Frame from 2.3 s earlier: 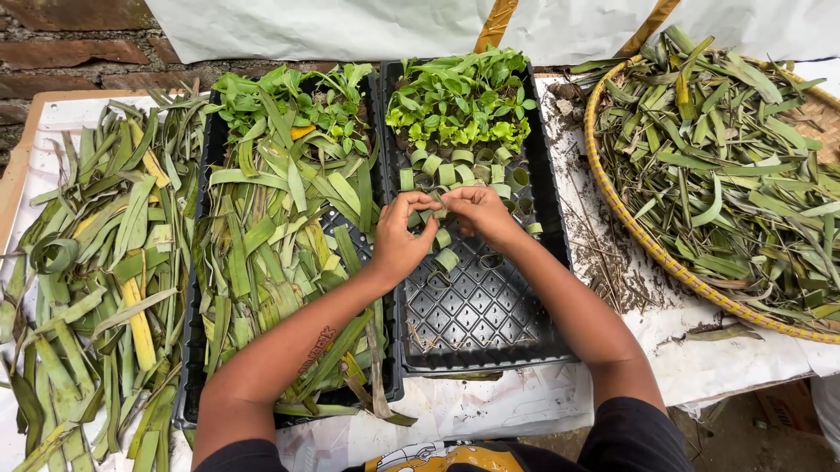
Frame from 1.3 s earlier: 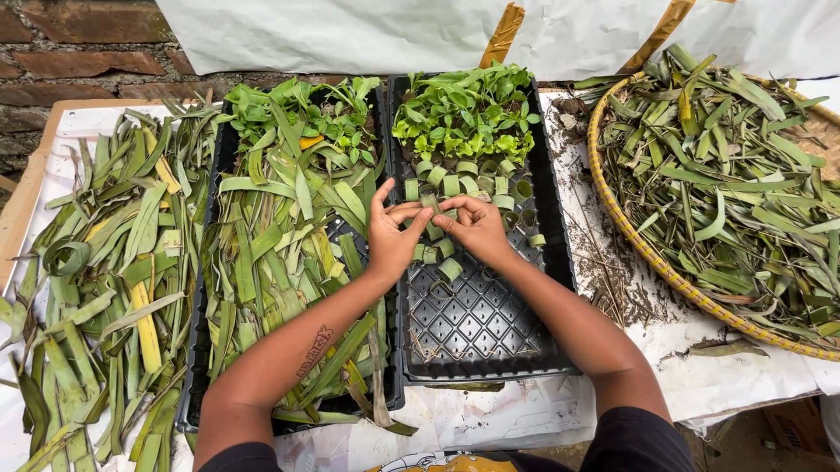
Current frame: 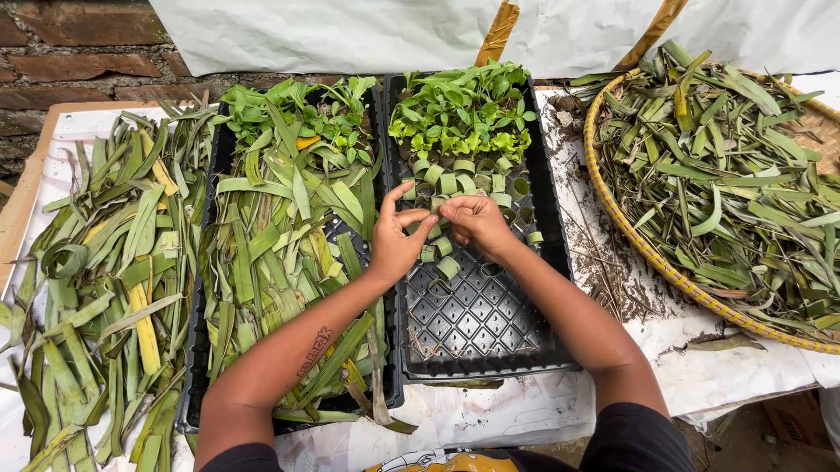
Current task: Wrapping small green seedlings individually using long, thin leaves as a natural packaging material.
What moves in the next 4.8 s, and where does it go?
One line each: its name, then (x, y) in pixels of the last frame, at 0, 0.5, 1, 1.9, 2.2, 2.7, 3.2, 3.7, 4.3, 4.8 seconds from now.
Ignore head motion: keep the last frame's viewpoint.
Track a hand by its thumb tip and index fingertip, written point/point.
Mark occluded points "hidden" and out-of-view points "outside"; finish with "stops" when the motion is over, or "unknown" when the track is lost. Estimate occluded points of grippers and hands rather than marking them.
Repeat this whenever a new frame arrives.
small rolled green leaf ring: (437, 207) (438, 207) (436, 207) (444, 215) (445, 206) (448, 194) stops
left hand: (433, 219)/(410, 181) (442, 233)/(420, 185) (436, 224)/(419, 191) (446, 226)/(423, 201) (450, 220)/(428, 194) (450, 204)/(425, 179) (442, 198)/(419, 174) (443, 202)/(425, 174) (439, 203)/(425, 177) (443, 206)/(429, 185)
right hand: (441, 208)/(441, 209) (440, 210)/(441, 208) (440, 210)/(440, 207) (469, 195)/(461, 188) (469, 183)/(458, 174) (470, 185)/(465, 176) (449, 200)/(448, 178) (453, 202)/(460, 171) (447, 205)/(459, 177) (451, 204)/(458, 184)

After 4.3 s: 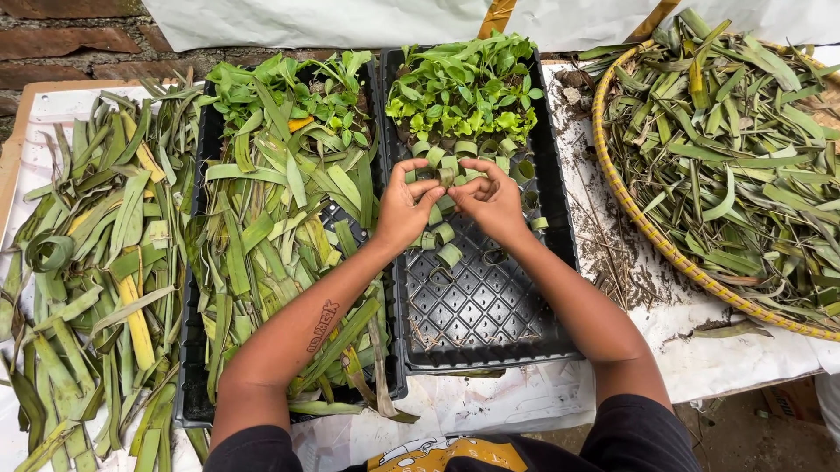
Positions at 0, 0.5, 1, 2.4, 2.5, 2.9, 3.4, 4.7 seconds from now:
right hand: (450, 192)/(462, 162) (454, 190)/(461, 170) (451, 192)/(463, 167) (455, 190)/(458, 183) (455, 190)/(451, 188) (453, 187)/(454, 180) (458, 192)/(466, 174) (463, 180)/(464, 166)

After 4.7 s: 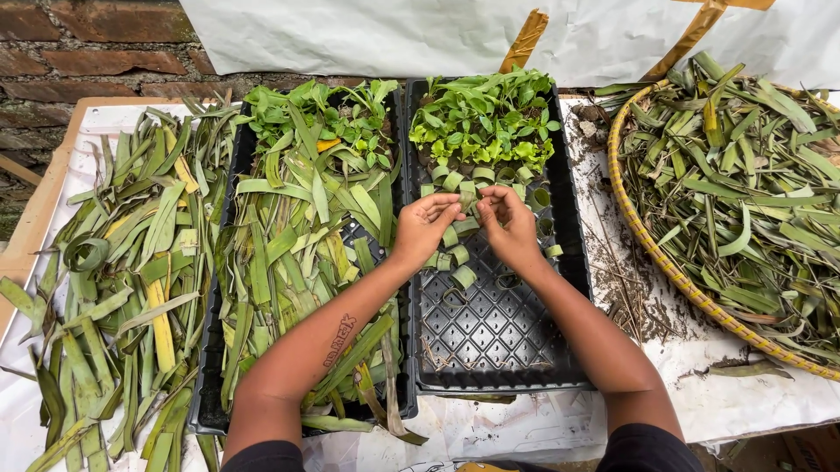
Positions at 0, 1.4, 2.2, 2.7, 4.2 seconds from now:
left hand: (459, 206)/(461, 194) (460, 206)/(450, 184) (455, 208)/(452, 188) (459, 209)/(442, 181) (471, 215)/(464, 190)
right hand: (482, 204)/(483, 191) (469, 215)/(474, 214) (468, 214)/(473, 207) (465, 222)/(471, 217) (482, 205)/(479, 211)

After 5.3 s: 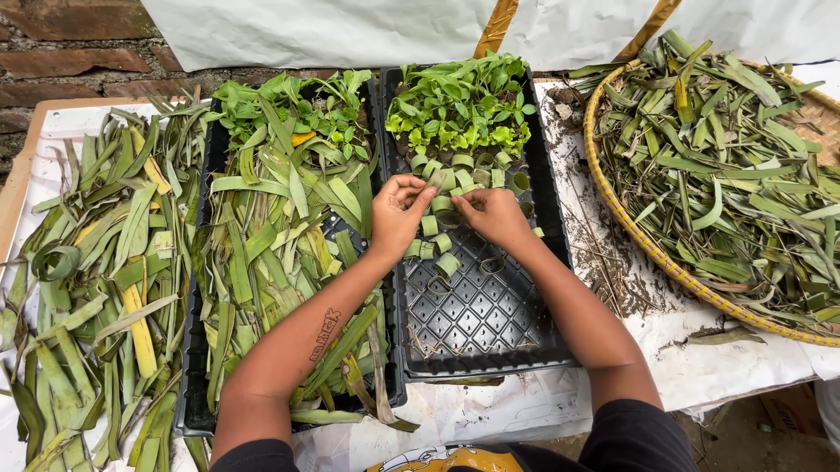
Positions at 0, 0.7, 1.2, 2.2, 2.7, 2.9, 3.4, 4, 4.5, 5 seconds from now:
small rolled green leaf ring: (442, 180) (439, 180) (440, 180) (438, 179) (440, 180) (444, 182) (450, 190) (453, 201) stops
left hand: (435, 188)/(424, 183) (431, 188)/(420, 180) (432, 188)/(421, 183) (431, 188)/(418, 179) (433, 188)/(421, 181) (436, 193)/(423, 183) (448, 205)/(435, 185) (446, 208)/(438, 177) (445, 215)/(442, 181) (445, 208)/(429, 174)
right hand: (456, 200)/(458, 204) (456, 220)/(458, 219) (448, 236)/(452, 206) (453, 255)/(448, 216) (450, 251)/(454, 219) (444, 239)/(445, 195) (455, 204)/(455, 198) (460, 202)/(459, 203) (455, 206)/(458, 205) (453, 210)/(457, 211)

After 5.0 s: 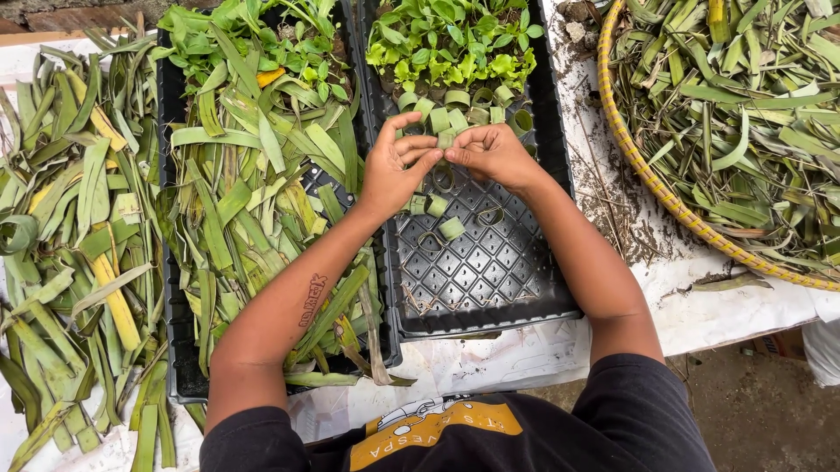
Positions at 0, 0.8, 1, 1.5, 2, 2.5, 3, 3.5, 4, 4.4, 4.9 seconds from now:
left hand: (436, 153)/(417, 113) (428, 148)/(405, 107) (430, 150)/(403, 101) (423, 149)/(393, 97) (423, 149)/(395, 98) (422, 147)/(400, 100) (422, 146)/(405, 101) (422, 148)/(398, 96) (428, 151)/(412, 111) stops
right hand: (446, 155)/(451, 155) (457, 138)/(439, 119) (446, 150)/(444, 140) (441, 151)/(444, 148) (438, 163)/(449, 170) (441, 142)/(454, 146) (427, 161)/(441, 171) (437, 151)/(444, 153) (437, 155)/(447, 148) (447, 152)/(456, 136) (447, 147)/(456, 128)

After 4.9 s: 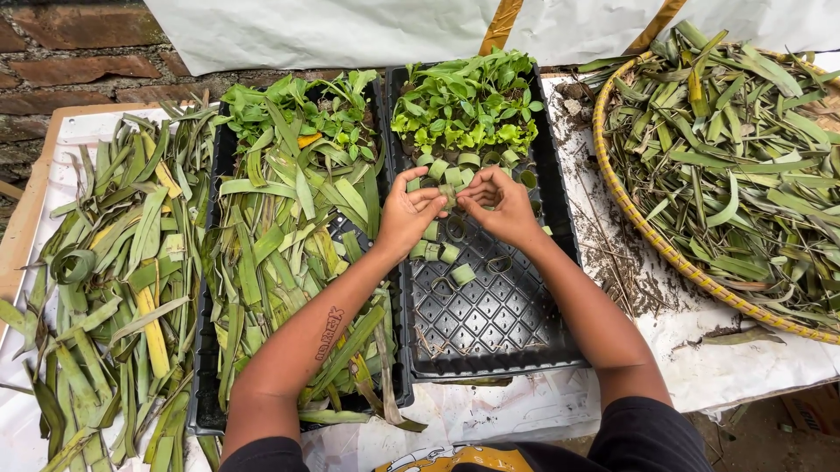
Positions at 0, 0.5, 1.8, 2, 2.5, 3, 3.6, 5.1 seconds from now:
left hand: (444, 200)/(427, 170) (445, 201)/(427, 171) (448, 206)/(427, 175) (446, 208)/(432, 175) (449, 207)/(432, 175) (448, 207)/(430, 186) (444, 196)/(421, 185) (455, 213)/(457, 191)
right hand: (461, 200)/(469, 184) (463, 199)/(475, 181) (461, 199)/(470, 189) (466, 196)/(477, 182) (461, 197)/(468, 185) (455, 204)/(466, 184) (459, 193)/(457, 185) (489, 172)/(481, 166)

